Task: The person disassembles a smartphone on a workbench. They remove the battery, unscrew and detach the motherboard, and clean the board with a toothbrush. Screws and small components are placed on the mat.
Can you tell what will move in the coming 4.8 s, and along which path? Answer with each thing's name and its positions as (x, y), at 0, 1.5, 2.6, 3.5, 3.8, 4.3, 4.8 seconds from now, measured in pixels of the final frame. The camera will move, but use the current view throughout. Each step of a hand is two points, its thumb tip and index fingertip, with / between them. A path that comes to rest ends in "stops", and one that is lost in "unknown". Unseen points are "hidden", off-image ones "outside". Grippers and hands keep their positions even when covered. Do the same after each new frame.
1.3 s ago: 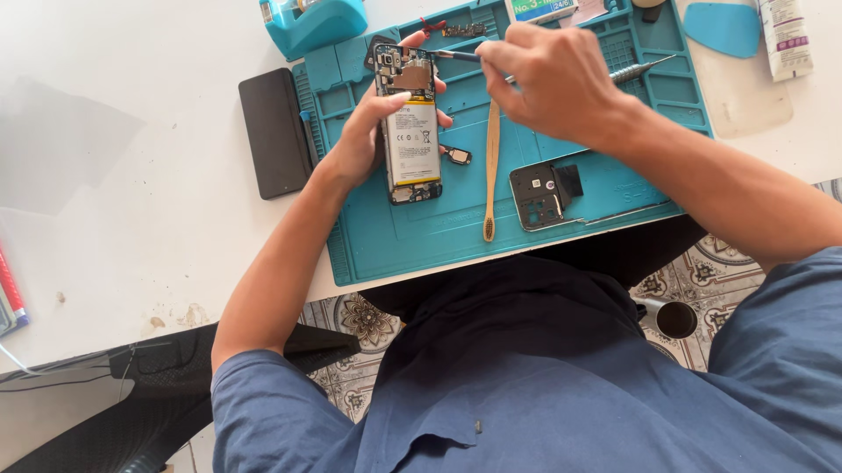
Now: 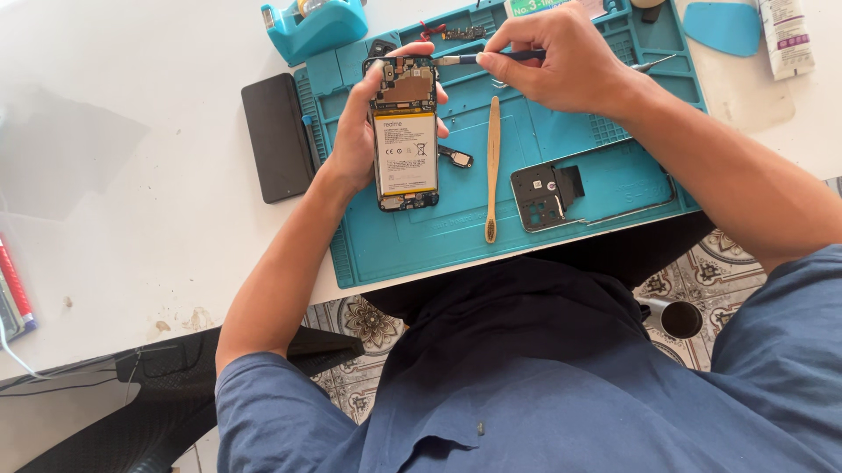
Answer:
opened smartphone chassis: (405, 133) (383, 115) (376, 127) (403, 128) (394, 133) (343, 160) (330, 168)
white battery with yellow edges: (407, 154) (395, 132) (382, 143) (385, 151) (372, 170) (323, 247) (266, 271)
motherboard with copper shield: (404, 83) (364, 66) (357, 78) (382, 73) (379, 79) (354, 103) (348, 115)
blue-handled pry tool: (484, 58) (464, 101) (456, 111) (499, 96) (496, 105) (451, 175) (440, 190)
left hand: (376, 64)/(431, 37) (341, 66)/(363, 0) (340, 71)/(359, 24) (405, 90)/(390, 26) (399, 94)/(386, 34) (359, 116)/(387, 101) (353, 132)/(377, 107)
right hand: (468, 59)/(473, 52) (458, 107)/(466, 95) (441, 117)/(466, 115) (467, 116)/(509, 111) (470, 126)/(516, 122) (442, 201)/(464, 178) (442, 201)/(448, 189)

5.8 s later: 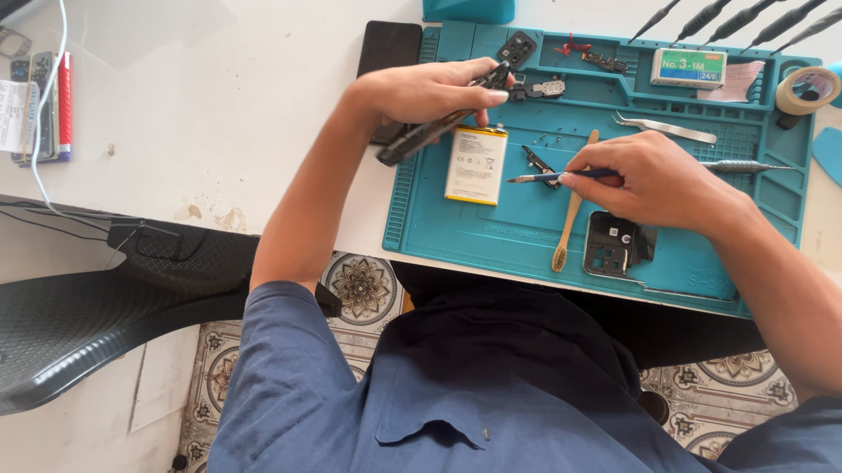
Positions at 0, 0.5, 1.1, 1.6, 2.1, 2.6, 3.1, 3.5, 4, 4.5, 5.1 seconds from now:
opened smartphone chassis: (437, 126) (423, 120) (443, 94) (492, 105) (497, 117) (524, 180) (519, 185) (523, 181) (528, 178) (535, 174) (521, 168)
motherboard with copper shield: hidden hidden hidden (516, 59) (519, 69) (556, 134) (557, 140) (560, 135) (564, 129) (570, 122) (569, 116)
blue-handled pry tool: (558, 176) (572, 158) (576, 149) (604, 110) (602, 105) (603, 117) (574, 158) (574, 158) (577, 159) (575, 159) (595, 147)
left hand: (501, 100)/(506, 80) (480, 109)/(494, 77) (481, 55)/(501, 42) (487, 28)/(551, 28) (521, 107)/(552, 51) (536, 199)/(589, 91) (541, 199)/(595, 115) (550, 192)/(605, 111) (549, 194)/(603, 115) (552, 183)/(600, 100) (556, 119)/(577, 94)
right hand: (567, 188)/(567, 177) (579, 166)/(583, 159) (584, 157)/(589, 147) (614, 117)/(611, 109) (612, 121)/(615, 107) (561, 175)/(592, 107) (560, 179)/(586, 132) (559, 167)/(589, 124) (566, 166)/(588, 143) (567, 161)/(593, 145) (568, 152)/(602, 101)

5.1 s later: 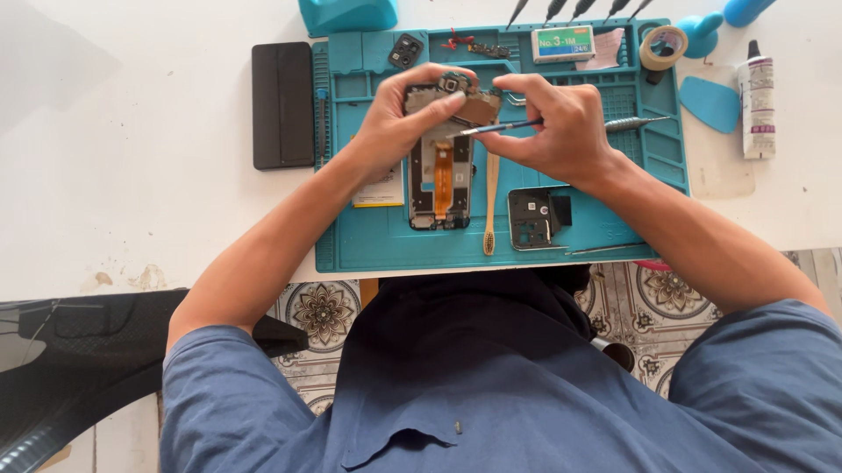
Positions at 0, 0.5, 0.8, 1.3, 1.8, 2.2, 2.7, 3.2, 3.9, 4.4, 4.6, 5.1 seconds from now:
opened smartphone chassis: (439, 160) (441, 153) (435, 162) (417, 151) stops
motherboard with copper shield: (470, 101) (464, 98) (456, 108) (433, 113) (435, 113) (422, 108) (420, 110) (418, 111) (418, 110) (418, 110) (418, 111) (421, 101)
blue-handled pry tool: (501, 126) (505, 101) (497, 118) (497, 89) (496, 87) (500, 96) (495, 100) (490, 99) (488, 100) (488, 106) (486, 108) (483, 116)
left hand: (457, 107)/(472, 79) (460, 105)/(455, 84) (453, 111)/(446, 93) (430, 116)/(426, 97) (438, 111)/(426, 104) (427, 93)/(432, 74) (433, 104)/(424, 103) (431, 103)/(426, 100) (431, 102)/(423, 101) (433, 104)/(425, 103) (433, 104)/(425, 102) (432, 97)/(426, 96)
right hand: (479, 136)/(496, 82) (487, 119)/(492, 124) (482, 133)/(487, 131) (495, 105)/(502, 106) (505, 83)/(519, 94) (503, 96)/(528, 99) (497, 101)/(521, 102) (492, 98)/(517, 100) (489, 99)/(512, 104) (487, 107)/(509, 109) (487, 110)/(508, 110) (485, 120)/(505, 115)

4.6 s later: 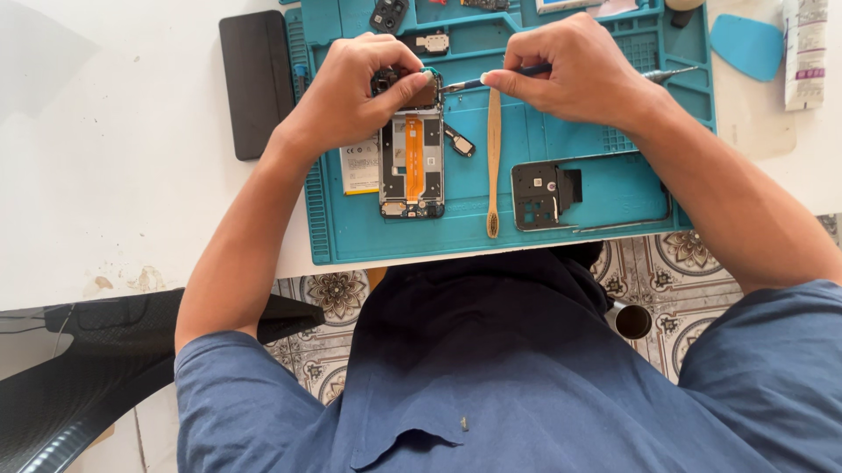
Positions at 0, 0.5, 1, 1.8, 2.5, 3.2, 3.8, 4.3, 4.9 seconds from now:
motherboard with copper shield: (409, 91) (412, 81) (412, 51) (416, 22) (392, 43) hidden hidden (378, 39) (378, 39)
blue-handled pry tool: (488, 81) (484, 89) (489, 97) (479, 102) (486, 84) (474, 100) (461, 106) (464, 99) (487, 58)
small black speaker module: (459, 141) (459, 141) (459, 141) (459, 141) (459, 141) (459, 141) (447, 128) (444, 98) (446, 74)
left hand: (426, 82)/(417, 79) (424, 75)/(417, 73) (403, 33)/(405, 4) (406, 30)/outside (390, 33)/(377, 42) (452, 165)/(429, 47) (438, 174)/(419, 60) (398, 42)/(402, 56) (429, 86)/(425, 69)
right hand: (489, 84)/(513, 81) (487, 96)/(511, 87) (487, 105)/(500, 93) (504, 121)/(492, 101) (499, 98)/(502, 84) (469, 133)/(472, 112) (458, 146)/(462, 106) (474, 108)/(473, 99) (469, 69)/(479, 69)

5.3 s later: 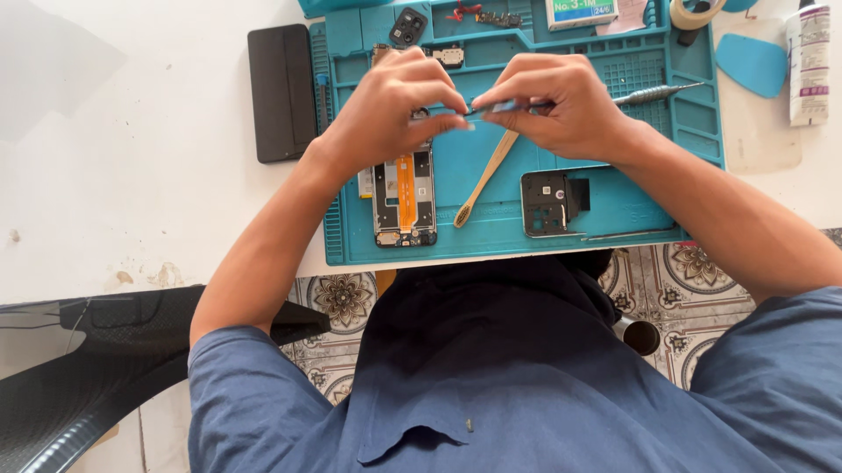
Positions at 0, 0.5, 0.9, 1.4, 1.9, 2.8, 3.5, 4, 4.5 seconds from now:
motherboard with copper shield: (384, 54) (384, 54) (384, 54) (384, 54) (384, 54) hidden hidden (413, 68) (413, 70)
blue-handled pry tool: (507, 106) (535, 69) (527, 67) (525, 78) (530, 60) (531, 60) (509, 102) (505, 109) (507, 114)
small black speaker module: (476, 108) (515, 59) (491, 64) (486, 91) (482, 64) (485, 69) (459, 76) (458, 90) (463, 125)
left hand: (468, 130)/(459, 109) (456, 127)/(419, 109) (446, 93)/(408, 110) (439, 90)/(408, 104) (441, 91)/(428, 84) (447, 99)/(430, 96) (456, 109)/(458, 69) (396, 73)/(421, 55) (396, 76)/(421, 55)
right hand: (486, 117)/(476, 97) (511, 66)/(514, 69) (507, 68)/(509, 55) (504, 83)/(503, 62) (511, 61)/(514, 54) (503, 61)/(517, 61) (492, 102)/(477, 91) (484, 113)/(474, 98) (488, 126)/(491, 127)

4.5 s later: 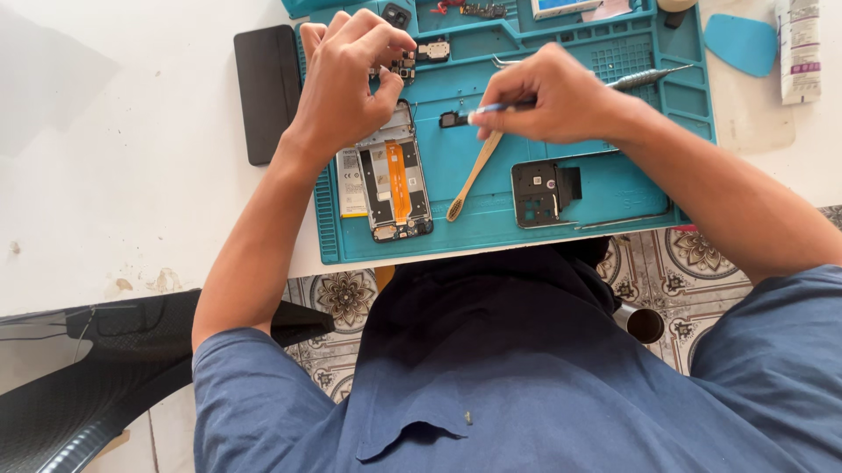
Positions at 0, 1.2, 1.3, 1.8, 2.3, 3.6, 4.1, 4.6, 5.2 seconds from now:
motherboard with copper shield: (399, 64) (392, 62) (396, 63) (387, 57) (375, 19) (384, 29) (391, 31) (395, 33) (398, 34)
blue-handled pry tool: (500, 106) (513, 62) (510, 68) (510, 61) (499, 115) (479, 100) (476, 108) (481, 102) (490, 120)
small black speaker module: (455, 120) (463, 66) (458, 67) (462, 72) (462, 72) (455, 75) (455, 76) (456, 74) (460, 71)
left hand: (383, 73)/(408, 50) (362, 52)/(358, 25) (378, 52)/(358, 26) (406, 73)/(376, 47) (386, 14)/(378, 7) (394, 20)/(382, 17) (395, 25)/(385, 20) (396, 28)/(385, 23) (396, 26)/(394, 17)
right hand: (481, 120)/(484, 121) (491, 70)/(490, 56) (489, 77)/(486, 61) (494, 73)/(494, 65) (500, 140)/(496, 112) (487, 100)/(469, 83) (488, 99)/(475, 86) (498, 94)/(482, 78) (495, 140)/(487, 122)

